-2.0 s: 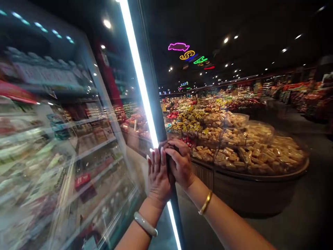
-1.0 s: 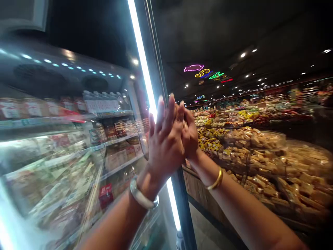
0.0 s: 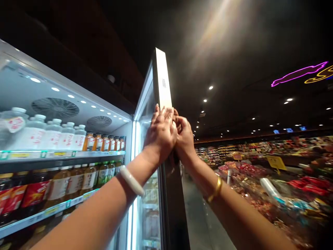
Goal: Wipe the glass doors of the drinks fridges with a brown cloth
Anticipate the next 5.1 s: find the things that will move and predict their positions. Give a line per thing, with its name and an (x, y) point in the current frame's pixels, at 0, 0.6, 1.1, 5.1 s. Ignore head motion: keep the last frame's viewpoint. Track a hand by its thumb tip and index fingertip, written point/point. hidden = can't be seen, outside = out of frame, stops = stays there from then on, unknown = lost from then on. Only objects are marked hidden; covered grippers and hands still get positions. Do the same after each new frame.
brown cloth: (175, 122) (106, 108) outside (45, 243)
glass door of the white drinks fridge: (150, 181) (113, 202) (62, 248) (34, 224)
left hand: (172, 125)/(172, 109) (104, 118)/(107, 100) outside outside
right hand: (170, 124)/(172, 121) (104, 113)/(100, 109) outside outside

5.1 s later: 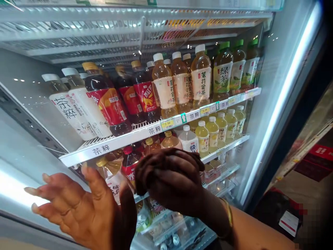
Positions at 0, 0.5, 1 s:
brown cloth: (164, 163) (176, 165) (191, 161)
right hand: (148, 186)/(140, 187) (163, 185)/(162, 184) (180, 179)/(180, 178)

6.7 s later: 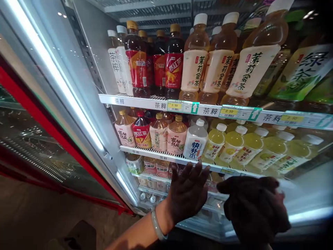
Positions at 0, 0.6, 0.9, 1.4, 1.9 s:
brown cloth: hidden (209, 173) (181, 174) (168, 170) hidden
left hand: (203, 186)/(208, 171) (169, 174)/(166, 160) (151, 168)/(144, 156) (139, 168)/(131, 160) (130, 167)/(121, 158)

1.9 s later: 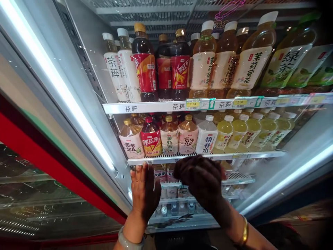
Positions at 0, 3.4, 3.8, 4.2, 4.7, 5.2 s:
brown cloth: hidden (251, 131) (256, 132) (261, 133) (272, 129) (283, 127)
left hand: (154, 178)/(151, 169) (239, 144)/(272, 130) unknown

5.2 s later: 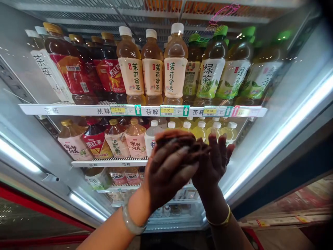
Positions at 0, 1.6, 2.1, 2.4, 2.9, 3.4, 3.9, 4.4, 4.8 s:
brown cloth: (180, 144) (224, 150) (246, 146) (271, 129) (239, 141) (228, 155) (216, 160) (205, 162) (181, 161)
left hand: (183, 165)/(192, 165) (232, 174)/(250, 167) (254, 170)/(277, 165) (271, 160)/(301, 151) (242, 166)/(269, 162) (234, 179)/(252, 178) (223, 183)/(238, 182) (213, 183)/(227, 180) (192, 183)/(202, 179)
right hand: (197, 156)/(200, 141) (232, 157)/(234, 147) unknown

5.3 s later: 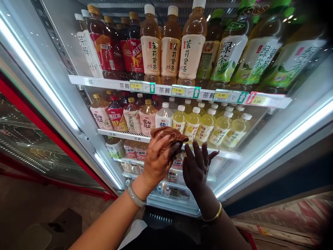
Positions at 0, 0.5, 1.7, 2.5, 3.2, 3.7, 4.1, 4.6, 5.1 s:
brown cloth: (169, 136) (153, 130) (118, 139) (103, 130) (100, 141) (83, 133) (62, 118) (32, 79) (7, 16)
left hand: (174, 155)/(180, 147) (158, 150)/(159, 142) (119, 152)/(116, 147) (106, 144)/(98, 138) (101, 149)/(94, 144) (88, 141)/(78, 134) (75, 130)/(50, 117) (48, 94)/(15, 70) (36, 51)/outside
right hand: (187, 158)/(188, 147) (169, 149)/(166, 136) (135, 147)/(135, 133) (116, 144)/(106, 131) (117, 147)/(107, 133) (94, 141)/(85, 128) (74, 124)/(67, 113) (55, 94)/(34, 69) (46, 37)/outside

